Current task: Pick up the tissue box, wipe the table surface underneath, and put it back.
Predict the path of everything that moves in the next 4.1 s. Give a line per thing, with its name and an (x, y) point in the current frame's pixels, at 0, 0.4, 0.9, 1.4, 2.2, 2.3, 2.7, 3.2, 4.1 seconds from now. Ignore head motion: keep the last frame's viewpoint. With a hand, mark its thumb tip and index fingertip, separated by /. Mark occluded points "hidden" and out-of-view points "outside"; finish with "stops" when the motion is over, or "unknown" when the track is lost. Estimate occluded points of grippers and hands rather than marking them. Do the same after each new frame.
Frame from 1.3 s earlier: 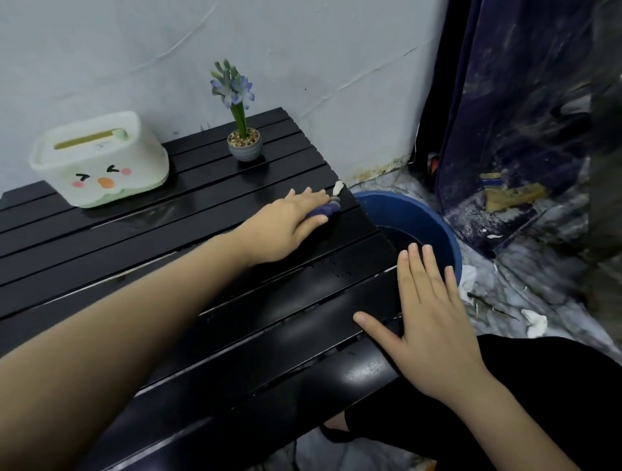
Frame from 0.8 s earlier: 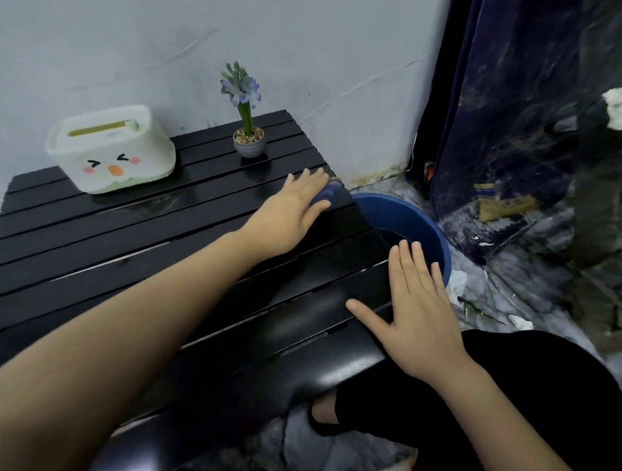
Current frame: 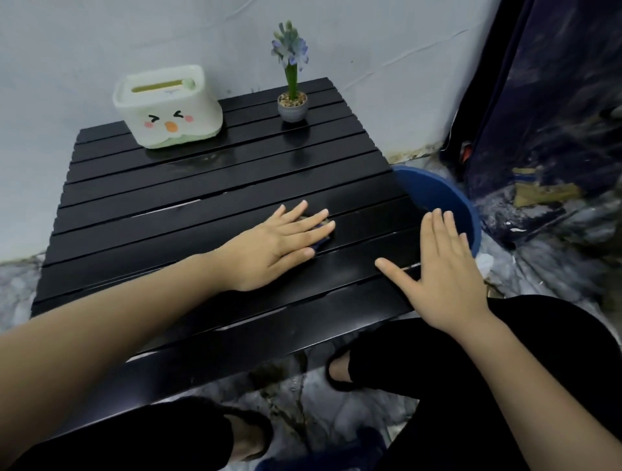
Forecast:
blue cloth with grey trim: (319, 235) (403, 205) (404, 159) (128, 278) (298, 317) (250, 295) (153, 313) (156, 301) (119, 340)
left hand: (309, 248)/(331, 221) (405, 207)/(421, 184) (407, 134)/(410, 153) (92, 294)/(112, 278) (257, 381)/(266, 338) (199, 363)/(202, 320) (68, 356)/(74, 319) (69, 336)/(57, 341) (158, 332)/(120, 295)
right hand: (382, 258)/(432, 214) (385, 257)/(431, 214) (385, 255)/(430, 213) (288, 313)/(303, 241) (298, 294)/(305, 244) (285, 294)/(297, 246) (222, 322)/(234, 267) stops

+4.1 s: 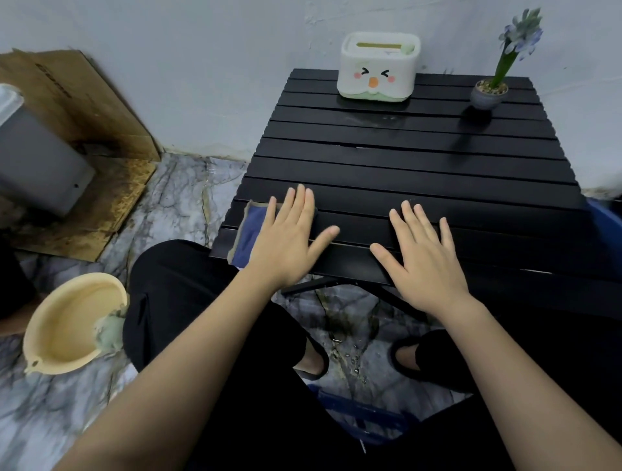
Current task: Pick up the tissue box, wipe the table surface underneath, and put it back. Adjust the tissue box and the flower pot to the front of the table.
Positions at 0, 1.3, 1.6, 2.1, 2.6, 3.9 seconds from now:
blue cloth with grey trim: (259, 235) (257, 275) stops
white tissue box with cartoon face: (378, 67) (378, 64) (378, 67) (377, 72) (367, 104) (364, 102)
small grey pot with blue flower: (489, 95) (489, 95) (489, 95) (489, 95) (489, 95) (471, 94)
left hand: (329, 227)/(308, 191) (362, 87)/(350, 36) (356, 83)/(353, 43) (351, 92)/(347, 46) (342, 123)/(334, 71) (457, 155)/(459, 135)
right hand: (378, 243)/(397, 209) (385, 85)/(419, 32) (388, 81)/(413, 44) (391, 89)/(421, 43) (381, 122)/(412, 75) (459, 101)/(463, 80)

